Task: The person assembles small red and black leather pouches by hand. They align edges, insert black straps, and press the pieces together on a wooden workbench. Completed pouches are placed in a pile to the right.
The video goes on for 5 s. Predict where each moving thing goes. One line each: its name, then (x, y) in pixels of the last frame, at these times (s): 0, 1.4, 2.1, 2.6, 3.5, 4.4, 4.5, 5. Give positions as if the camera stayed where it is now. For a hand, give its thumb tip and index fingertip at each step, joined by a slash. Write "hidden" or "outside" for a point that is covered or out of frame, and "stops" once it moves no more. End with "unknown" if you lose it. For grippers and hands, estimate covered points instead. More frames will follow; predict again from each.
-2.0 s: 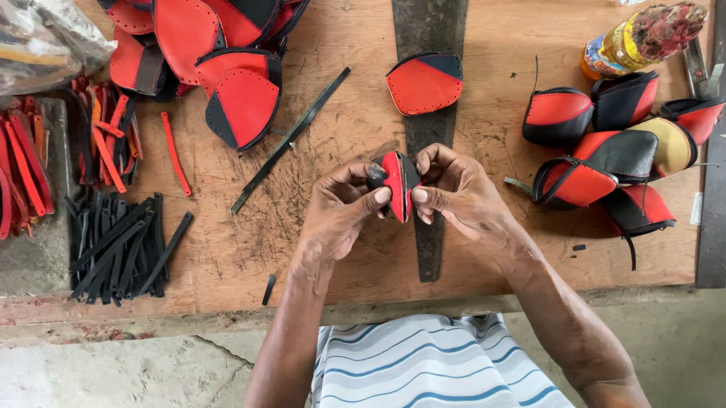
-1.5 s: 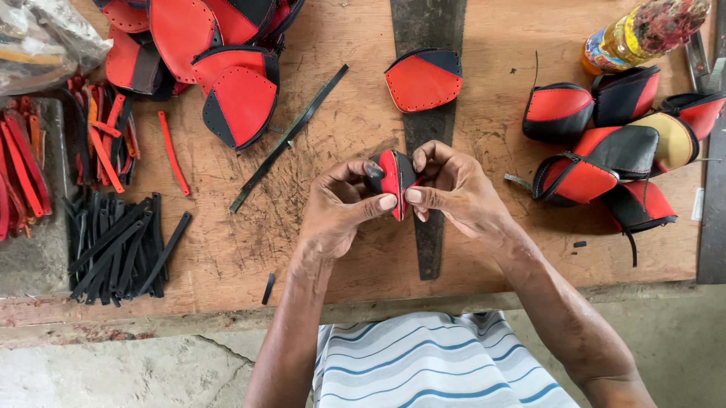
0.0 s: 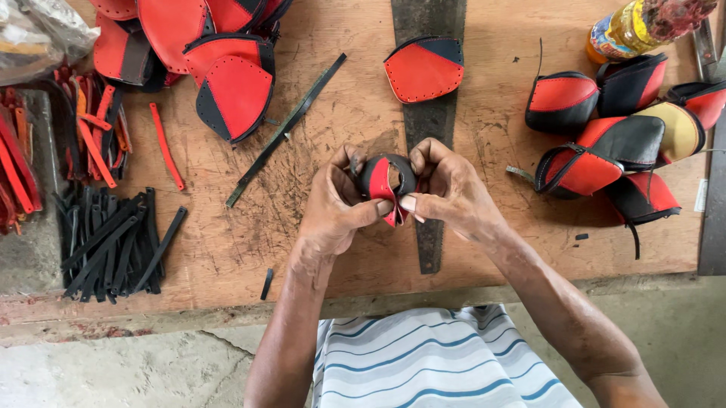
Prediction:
left hand: (389, 206)/(365, 164) (384, 196)/(371, 168) (386, 192)/(369, 168) (386, 196)/(374, 170) (390, 209)/(375, 167) (377, 193)/(366, 164) (377, 194)/(367, 161) (368, 198)/(338, 143)
right hand: (405, 202)/(420, 169) (409, 191)/(413, 175) (404, 190)/(414, 183) (413, 199)/(409, 184) (405, 209)/(419, 194) (398, 195)/(409, 189) (397, 195)/(408, 187) (405, 189)/(404, 175)

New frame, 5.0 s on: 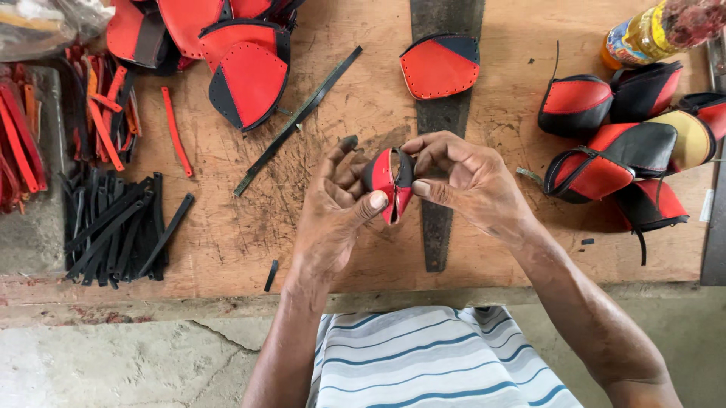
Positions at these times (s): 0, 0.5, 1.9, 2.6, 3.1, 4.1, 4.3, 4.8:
red and black leather pouch: (390, 184) (391, 198) (400, 191) (399, 191) (401, 193) (398, 202) (399, 204) (399, 192)
left hand: (382, 195)/(352, 140) (398, 210)/(393, 158) (391, 205)/(384, 181) (394, 203)/(387, 182) (399, 204)/(386, 181) (397, 212)/(388, 174) (397, 216)/(386, 175) (399, 200)/(384, 173)
right hand: (419, 188)/(418, 174) (418, 193)/(419, 186) (424, 203)/(426, 175) (421, 200)/(425, 174) (418, 205)/(428, 173) (419, 212)/(419, 189) (421, 214)/(420, 193) (422, 194)/(422, 175)

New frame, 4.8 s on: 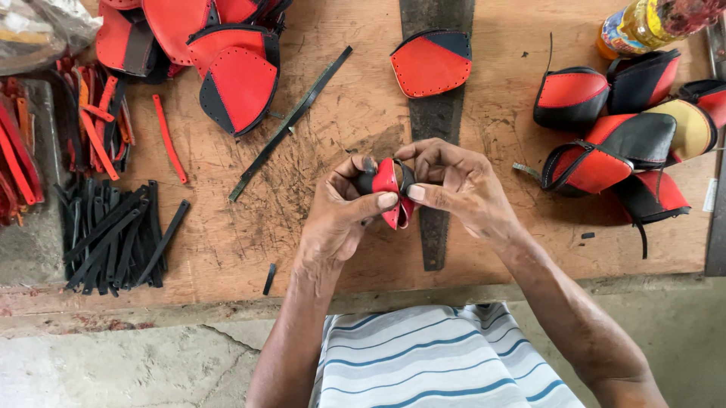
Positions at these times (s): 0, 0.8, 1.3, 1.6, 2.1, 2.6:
red and black leather pouch: (389, 190) (389, 198) (392, 199) (397, 201) (395, 204) (394, 206)
left hand: (390, 198)/(374, 171) (397, 209)/(378, 178) (397, 221)/(370, 167) (398, 215)/(375, 169) (387, 208)/(374, 165) (387, 215)/(375, 166)
right hand: (413, 192)/(413, 172) (412, 204)/(415, 190) (410, 205)/(414, 190) (405, 203)/(406, 173) (403, 206)/(406, 188) (400, 212)/(405, 191)

